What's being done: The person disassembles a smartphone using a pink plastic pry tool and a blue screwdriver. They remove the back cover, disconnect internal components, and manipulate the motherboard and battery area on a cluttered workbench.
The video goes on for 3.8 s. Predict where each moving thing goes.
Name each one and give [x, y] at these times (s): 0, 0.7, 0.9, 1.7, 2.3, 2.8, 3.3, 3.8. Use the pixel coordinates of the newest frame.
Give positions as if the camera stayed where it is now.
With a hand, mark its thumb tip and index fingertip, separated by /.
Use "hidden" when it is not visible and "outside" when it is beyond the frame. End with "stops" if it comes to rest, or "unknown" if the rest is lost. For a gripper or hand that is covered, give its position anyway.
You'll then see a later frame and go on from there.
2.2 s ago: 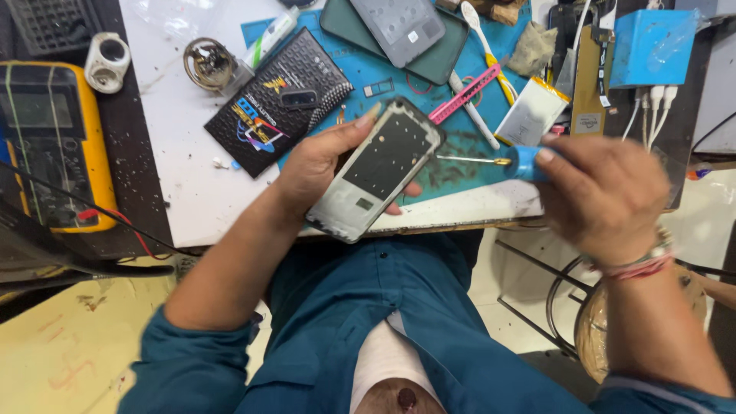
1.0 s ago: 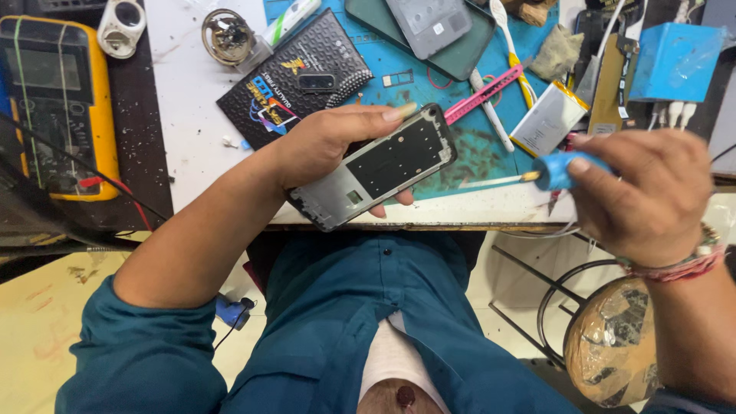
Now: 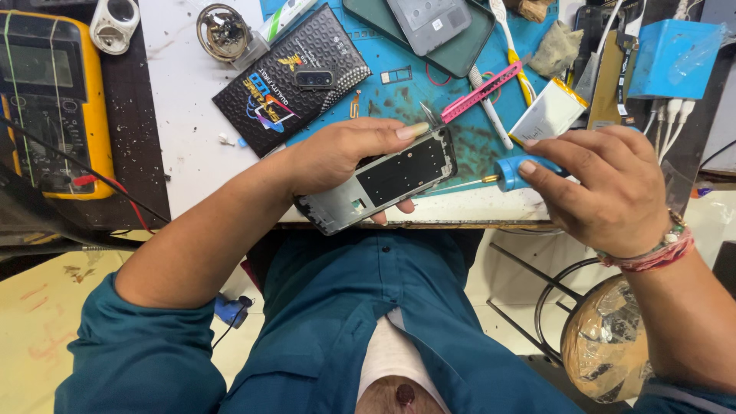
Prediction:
smartphone chassis: [377, 178] [380, 177] [382, 175] [388, 165] [384, 135] [353, 102] [350, 100] [327, 94]
blue screwdriver-like tool: [520, 173] [490, 178] [485, 180] [459, 188] [457, 191] [452, 197] [460, 193] [458, 195]
left hand: [406, 132]/[429, 156] [410, 128]/[433, 146] [410, 124]/[435, 144] [413, 109]/[440, 140] [371, 73]/[420, 92] [306, 52]/[364, 38] [294, 53]/[356, 38] [269, 66]/[315, 39]
right hand: [537, 169]/[521, 163] [512, 179]/[493, 171] [505, 180]/[486, 172] [485, 190]/[459, 182] [476, 194]/[461, 183] [455, 208]/[461, 186] [461, 205]/[472, 184] [459, 212]/[467, 186]

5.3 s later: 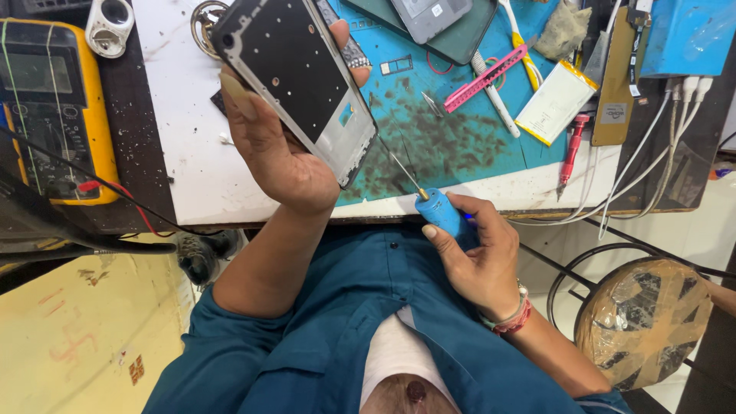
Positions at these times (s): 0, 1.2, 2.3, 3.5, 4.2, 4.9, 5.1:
smartphone chassis: [301, 86] [397, 116] [346, 78] [384, 118] [387, 115] [366, 111] [352, 101]
blue screwdriver-like tool: [444, 216] [470, 216] [429, 239] [426, 183] [421, 198] [428, 229] [436, 237]
left hand: [247, 99]/[265, 35] [354, 64]/[416, 56] [278, 72]/[336, 29] [348, 127]/[370, 90] [339, 119]/[377, 69] [330, 137]/[329, 63] [319, 134]/[308, 57]
right hand: [428, 225]/[452, 197] [463, 230]/[474, 202] [419, 257]/[431, 220] [414, 206]/[437, 166] [405, 218]/[429, 177] [416, 252]/[429, 214] [423, 258]/[436, 223]

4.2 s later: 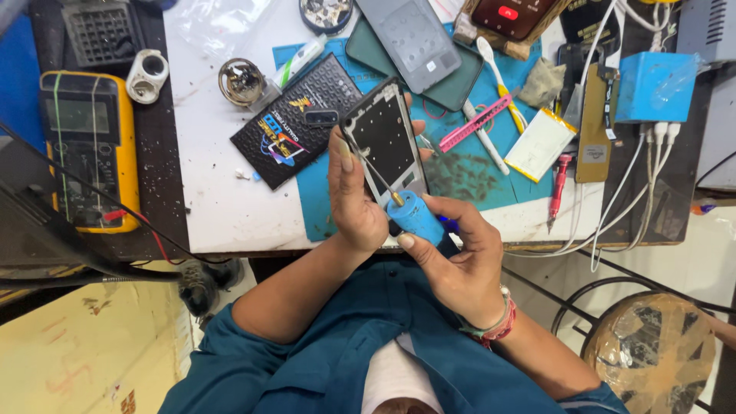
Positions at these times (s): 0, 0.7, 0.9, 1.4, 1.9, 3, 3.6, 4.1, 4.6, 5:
smartphone chassis: [385, 147] [369, 144] [357, 135] [409, 144] [430, 179] [428, 187] [408, 215] [425, 221] [427, 226] [429, 230]
blue screwdriver-like tool: [417, 220] [425, 249] [433, 258] [458, 249] [478, 206] [472, 212] [487, 211] [491, 206] stops
left hand: [344, 151]/[376, 109] [336, 166]/[335, 105] [327, 164]/[317, 100] [429, 192]/[391, 132] [442, 217]/[437, 149] [438, 219]/[425, 172] [417, 185]/[429, 190] [413, 195]/[431, 189] [419, 207]/[432, 196] [421, 214]/[433, 199]
right hand: [404, 238]/[424, 201] [415, 271]/[426, 235] [422, 278]/[433, 244] [456, 255]/[459, 226] [461, 200]/[465, 177] [462, 208]/[459, 182] [471, 205]/[480, 177] [463, 201]/[487, 175] [463, 198]/[486, 172] [456, 204]/[482, 175]

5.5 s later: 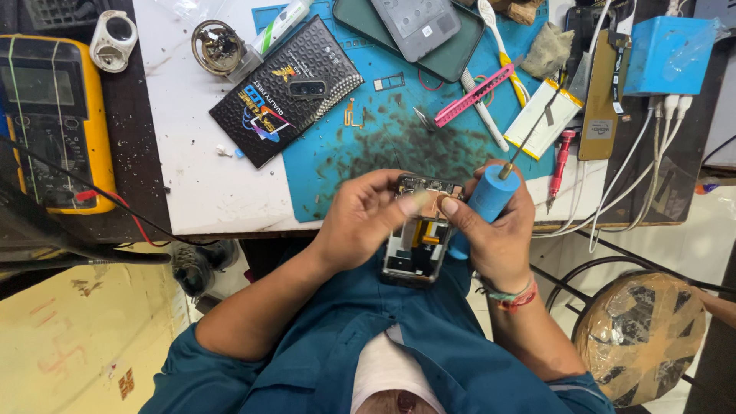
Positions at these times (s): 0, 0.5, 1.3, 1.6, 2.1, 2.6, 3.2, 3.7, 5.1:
smartphone chassis: [421, 230] [415, 226] [412, 220] [389, 181] [411, 163] [403, 170] stops
blue screwdriver-like tool: [489, 200] [493, 200] [478, 190] [422, 271] [471, 233] [451, 230] [542, 119] [533, 109] [506, 150]
left hand: [409, 202]/[423, 191] [410, 197]/[428, 188] [406, 196]/[417, 184] [361, 168]/[364, 154] [355, 169]/[372, 143] [356, 219]/[345, 179] [384, 218]/[370, 162] [384, 209]/[353, 159] [385, 212]/[364, 161]
right hand: [447, 204]/[476, 173] [465, 197]/[477, 168] [437, 192]/[461, 168] [412, 247]/[419, 237] [453, 209]/[467, 202] [433, 218]/[444, 200] [518, 125]/[558, 105] [476, 147]/[498, 126] [416, 180]/[425, 174]

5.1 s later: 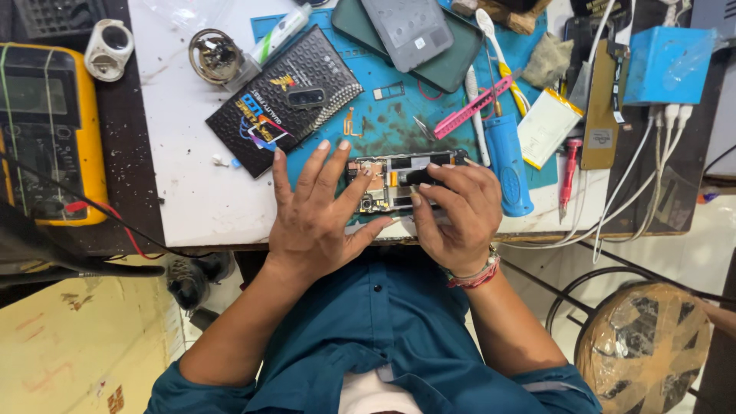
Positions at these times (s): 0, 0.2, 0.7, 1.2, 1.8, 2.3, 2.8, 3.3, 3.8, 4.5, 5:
small black camera lens cover: [306, 98] [306, 98] [307, 119] [368, 202] [367, 203] [366, 202] [368, 213] [370, 220] [373, 215] [373, 213] [382, 212]
left hand: [387, 223]/[367, 172] [354, 188]/[334, 141] [322, 137]/[300, 105] [368, 224]/[353, 180] [362, 220]/[348, 189] [362, 219]/[344, 186] [363, 223]/[348, 199] [363, 226]/[348, 207] [367, 228]/[347, 208] [367, 226]/[358, 206] [361, 221]/[368, 205]
right hand: [418, 192]/[427, 187] [420, 192]/[428, 187] [424, 197]/[432, 194] [406, 206]/[416, 199] [383, 222]/[386, 208] [387, 215]/[390, 201] [388, 224]/[395, 218] [391, 227]/[391, 225] [396, 221]/[402, 213] [397, 214]/[405, 203] [397, 218]/[405, 214]

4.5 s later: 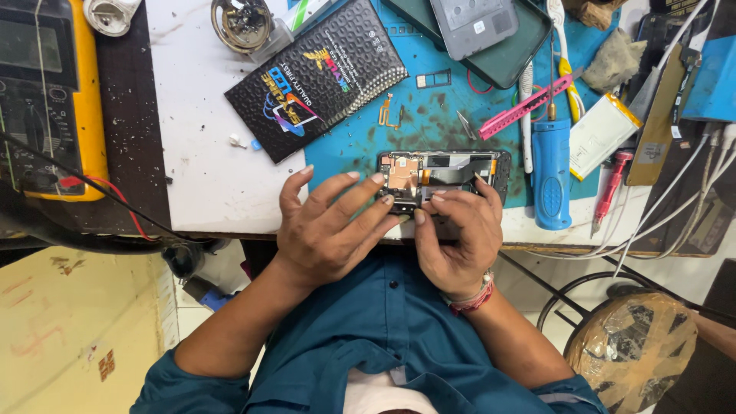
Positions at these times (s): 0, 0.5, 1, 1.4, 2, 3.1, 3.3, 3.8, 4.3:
small black camera lens cover: [401, 208] [418, 208] [380, 174] [359, 165] [353, 164] [337, 166] stops
black plastic motherboard cover: [653, 34] [653, 34] [680, 42] [700, 48] [728, 56] [413, 175] [412, 178] [416, 179] [459, 167]
white phone battery with yellow edges: [601, 136] [601, 136] [607, 128] [584, 126] stops
left hand: [392, 220]/[386, 199] [386, 214]/[396, 199] [362, 190]/[358, 172] [354, 182]/[343, 166] [361, 198]/[355, 182] [374, 217]/[365, 192] stops
right hand: [424, 210]/[436, 201] [423, 214]/[435, 212] [623, 126]/[629, 111] [623, 89]/[630, 79] outside [439, 155]/[442, 142] [438, 157]/[435, 143] [454, 161]/[440, 144] [492, 142]/[491, 133]

